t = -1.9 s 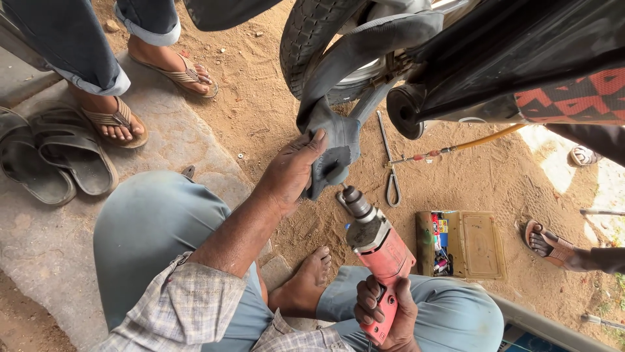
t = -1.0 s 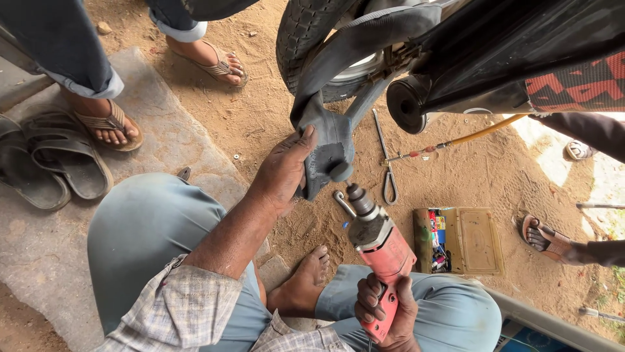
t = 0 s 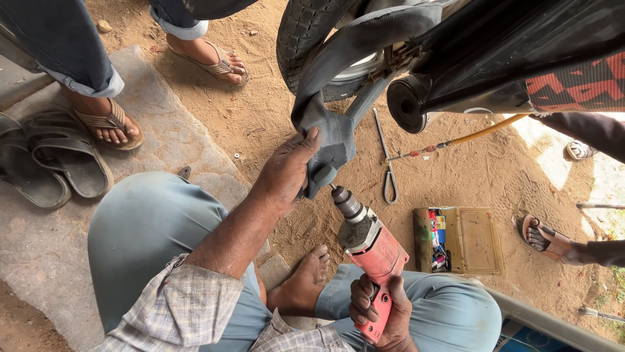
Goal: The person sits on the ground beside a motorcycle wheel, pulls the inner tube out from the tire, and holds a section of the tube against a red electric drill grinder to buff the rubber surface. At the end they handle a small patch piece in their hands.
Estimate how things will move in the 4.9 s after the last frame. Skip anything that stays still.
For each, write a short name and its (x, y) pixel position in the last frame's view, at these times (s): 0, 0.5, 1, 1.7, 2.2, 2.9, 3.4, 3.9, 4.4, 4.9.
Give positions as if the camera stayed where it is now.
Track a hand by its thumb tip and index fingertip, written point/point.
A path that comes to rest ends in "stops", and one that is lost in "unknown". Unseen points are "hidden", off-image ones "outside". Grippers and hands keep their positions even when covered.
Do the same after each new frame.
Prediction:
red electric drill grinder: (376, 254) (376, 253) (381, 256) (381, 249) (386, 247) (386, 249) (388, 247) (386, 249) stops
left hand: (315, 130)/(331, 140) (323, 140)/(331, 149) (321, 136)/(334, 143) (324, 143)/(337, 147) (320, 140)/(335, 143) (317, 135)/(335, 143) (322, 137)/(338, 139) (320, 135)/(335, 146) (313, 129)/(331, 134) (310, 127)/(327, 131)

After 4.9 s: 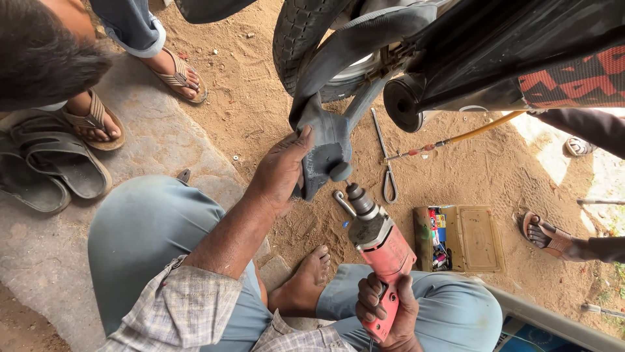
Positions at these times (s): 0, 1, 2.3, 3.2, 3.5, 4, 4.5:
left hand: (306, 128)/(323, 131) (321, 141)/(333, 147) (319, 139)/(333, 144) (319, 134)/(333, 144) (319, 136)/(336, 141) (316, 135)/(333, 138) (310, 130)/(330, 136)

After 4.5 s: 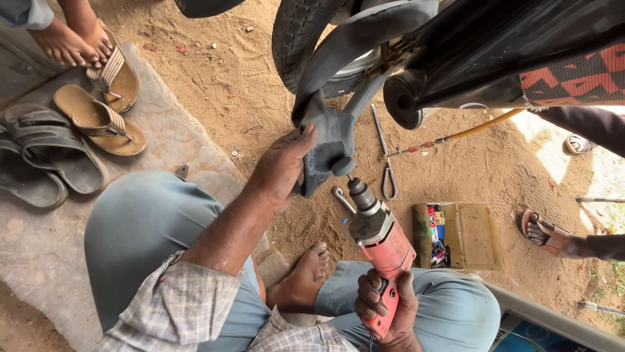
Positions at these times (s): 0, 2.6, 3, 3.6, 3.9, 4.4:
red electric drill grinder: (386, 248) hidden (443, 249) (448, 247) (444, 250) (417, 248)
grey rubber inner tube: (325, 124) (367, 104) (338, 115) (367, 113) (321, 105) (332, 112)
left hand: (310, 126)/(330, 132) (346, 126)/(361, 139) (318, 126)/(328, 144) (302, 122)/(334, 118) (293, 116)/(317, 112) (306, 114)/(328, 113)

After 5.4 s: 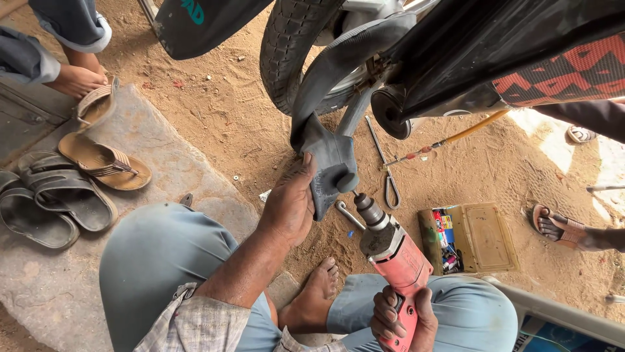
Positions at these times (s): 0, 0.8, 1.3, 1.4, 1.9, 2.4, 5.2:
left hand: (306, 159)/(325, 153) (311, 163)/(332, 158) (316, 164)/(335, 161) (314, 161)/(335, 158) (319, 165)/(336, 166) (317, 163)/(334, 164) (302, 161)/(323, 158)
right hand: (431, 289)/(394, 300) (427, 281)/(394, 298) (424, 283)/(390, 300) stops

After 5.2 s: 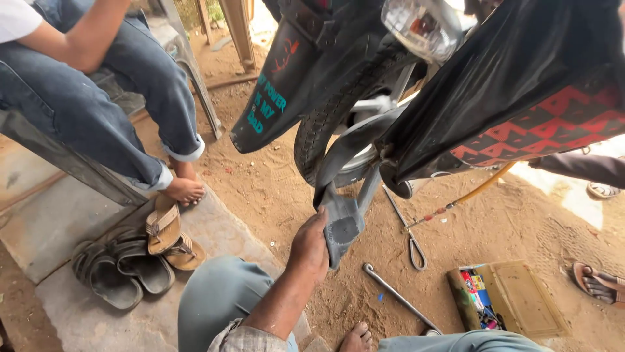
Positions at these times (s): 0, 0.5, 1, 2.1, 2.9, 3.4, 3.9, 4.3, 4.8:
grey rubber inner tube: (339, 207) (343, 216) (350, 213) hidden (375, 213) (341, 210) (355, 218) (354, 220) (350, 220)
small magenta glue tube: hidden hidden hidden hidden (449, 259) (395, 264) (370, 270) (368, 278) (360, 279)

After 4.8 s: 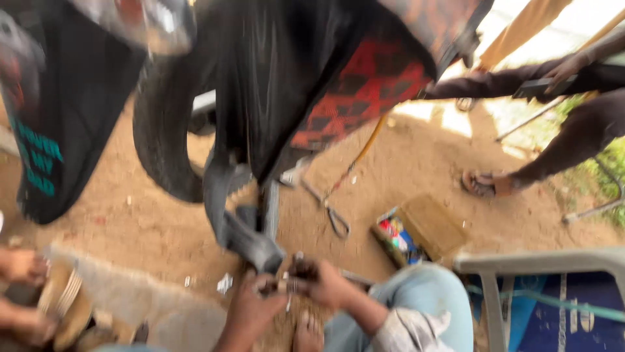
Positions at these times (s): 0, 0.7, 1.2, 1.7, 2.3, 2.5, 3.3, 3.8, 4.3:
grey rubber inner tube: (246, 242) (236, 245) (216, 245) (222, 244) (220, 245) stops
small magenta glue tube: (288, 290) hidden hidden hidden hidden (211, 276) hidden hidden hidden
thin metal pin: hidden hidden (272, 267) (272, 268) (273, 269) (283, 263) (281, 264) (278, 265) (262, 254)
left hand: (288, 294)/(279, 289) (242, 261)/(256, 266) (258, 268)/(261, 269) (267, 271)/(268, 270) (250, 273)/(249, 275) (225, 271)/(223, 273) (223, 285)/(220, 281) (271, 266)/(267, 264) (244, 263)/(240, 261)
right hand: (287, 283)/(289, 278) (380, 214)/(373, 209) (281, 270)/(271, 265) (278, 271)/(271, 265) (280, 274)/(283, 270) (287, 270)/(291, 266) (308, 247)/(306, 250) (289, 262)/(287, 260) (296, 252)/(293, 253)

